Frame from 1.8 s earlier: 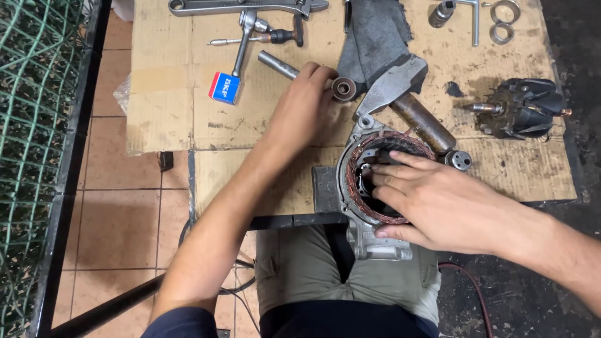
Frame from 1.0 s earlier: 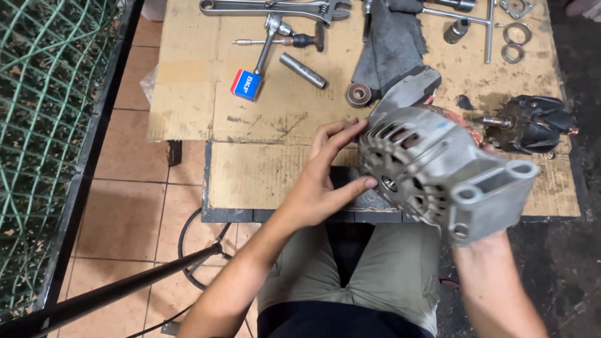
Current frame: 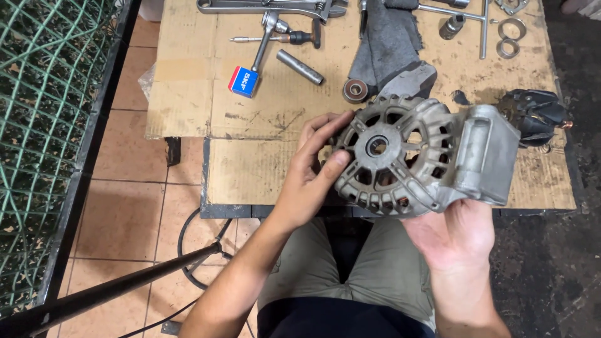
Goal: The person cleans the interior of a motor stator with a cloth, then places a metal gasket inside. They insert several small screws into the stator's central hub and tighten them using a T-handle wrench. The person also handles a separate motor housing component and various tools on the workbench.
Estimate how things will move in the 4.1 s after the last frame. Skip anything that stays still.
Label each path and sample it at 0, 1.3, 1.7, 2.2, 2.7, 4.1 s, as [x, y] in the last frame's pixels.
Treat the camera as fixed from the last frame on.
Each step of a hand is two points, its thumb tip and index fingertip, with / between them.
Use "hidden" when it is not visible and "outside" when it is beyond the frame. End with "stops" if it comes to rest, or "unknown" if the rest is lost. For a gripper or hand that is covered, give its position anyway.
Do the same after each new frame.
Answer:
aluminium stator housing with copper windings: [408, 155] [388, 177] [389, 179] [393, 181] [391, 181] [385, 185]
square metal gasket plate: [511, 4] [511, 4] [511, 4] [512, 2] [513, 2] [323, 121]
left hand: [344, 155]/[348, 118] [353, 214]/[340, 163] [348, 210]/[336, 159] [341, 189]/[336, 158] [342, 190]/[337, 161] [320, 112]/[321, 98]
right hand: [475, 142]/[427, 110] [434, 203]/[423, 158] [475, 178]/[472, 133] [497, 22]/outside [499, 18]/[525, 0] [491, 21]/[490, 4]

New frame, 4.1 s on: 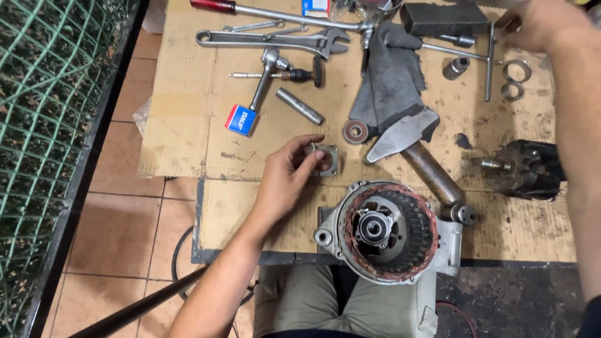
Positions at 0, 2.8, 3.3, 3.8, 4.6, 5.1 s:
square metal gasket plate: [324, 161] [317, 156] [319, 157] [319, 159] [312, 160] [316, 162]
left hand: [321, 154]/[323, 137] [318, 156]/[313, 150] [318, 157]/[315, 153] [319, 161]/[315, 155] [271, 139]/[280, 128] [321, 165]/[322, 154]

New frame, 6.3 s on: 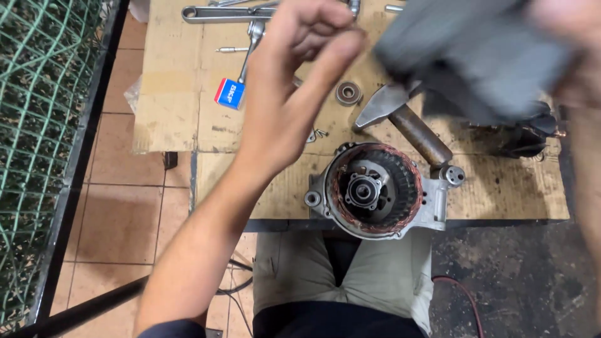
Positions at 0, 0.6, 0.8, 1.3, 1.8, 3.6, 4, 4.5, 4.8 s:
aluminium stator housing with copper windings: [374, 191] [369, 202] [362, 199] [365, 196] [373, 198] [348, 208] stops
grey cloth: [386, 100] [402, 146] [425, 154] [426, 163] [402, 156] outside [405, 12] outside outside
left hand: [356, 43]/[345, 29] [363, 243]/[345, 156] [362, 239]/[345, 154] [363, 235]/[344, 156] [363, 231]/[343, 159] outside outside outside outside

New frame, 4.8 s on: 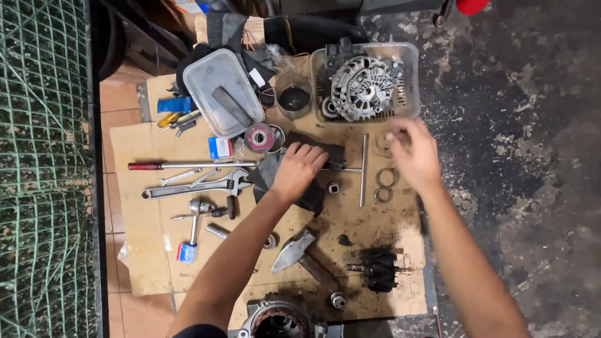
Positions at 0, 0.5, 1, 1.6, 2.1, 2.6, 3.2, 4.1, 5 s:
finned silver motor end housing: [363, 88] [360, 88] [361, 87] [424, 53] [474, 67] [479, 81] [445, 98] [469, 87] [488, 95]
black plastic cover with label: [336, 56] [336, 56] [336, 56] [336, 56] [351, 72] [335, 36] [356, 72] [345, 70] [345, 70]
round steel pulley: [330, 107] [330, 107] [330, 107] [330, 107] [330, 107] [330, 107] [330, 107] [339, 81] hidden
left hand: [324, 159]/[322, 159] [316, 151]/[327, 139] [322, 154]/[328, 131] [343, 109]/[349, 87] [341, 59]/[343, 35] [328, 33]/[323, 14] [344, 58]/[340, 34] [344, 83]/[330, 75] [389, 87]/[397, 58]
right hand: [386, 137]/[388, 124] [365, 102]/[375, 52] [362, 96]/[384, 50] [428, 56]/[446, 29] [485, 65]/[506, 41] [491, 82]/[522, 61] [455, 99]/[476, 75] [477, 87]/[497, 65] [500, 94]/[526, 69]

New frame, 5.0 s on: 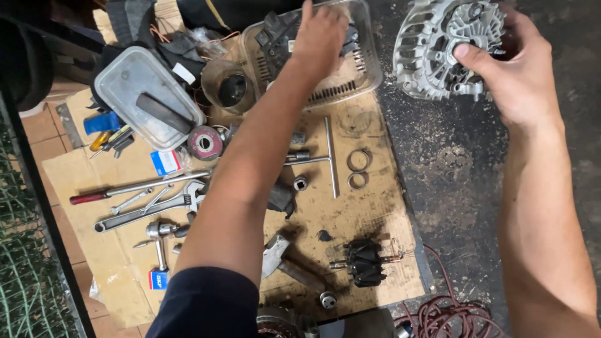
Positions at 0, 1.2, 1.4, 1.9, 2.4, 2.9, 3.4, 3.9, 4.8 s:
grey cloth: [282, 198] [282, 198] [282, 198] [243, 204] [286, 264] [343, 103] [326, 97] [326, 97] hidden
finned silver motor end housing: [449, 49] [343, 49] [321, 57] [314, 65] [300, 86] [300, 86] hidden hidden hidden
right hand: [460, 47]/[488, 9] [343, 46]/[372, 9] [324, 58]/[352, 19] [313, 70]/[355, 26] [286, 270]/[281, 257] [335, 131]/[343, 110] [302, 218]/[290, 195] [281, 308]/[263, 291] [300, 335]/[300, 330]

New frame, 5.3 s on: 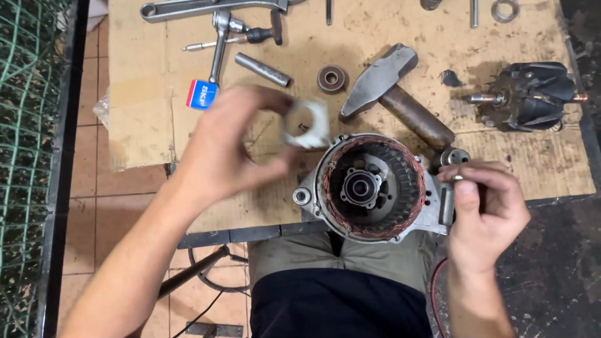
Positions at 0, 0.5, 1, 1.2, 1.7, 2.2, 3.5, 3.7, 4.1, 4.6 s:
square metal gasket plate: [305, 125] [338, 140] [351, 166] [356, 176] [369, 200] hidden [404, 188] hidden hidden hidden
small screw: [457, 177] [455, 183] [447, 190] [446, 196] [445, 195] [446, 196] [455, 204] [446, 207] [441, 206] [438, 208]
left hand: [293, 150]/[293, 117] [321, 165]/[343, 136] [385, 129]/[396, 136] [380, 176]/[403, 181] [361, 225]/[364, 194] [371, 194]/[378, 200] [381, 202]/[413, 178] [361, 193]/[389, 191] [374, 195]/[378, 204] [378, 197]/[377, 205]
right hand: [465, 181]/[468, 174] [461, 187]/[463, 184] [454, 197]/[456, 194] [453, 199]/[457, 196] [452, 199]/[457, 195] [452, 200]/[457, 198] [470, 216]/[469, 207] [460, 216]/[461, 210] [452, 217]/[450, 211] [450, 218]/[448, 211]

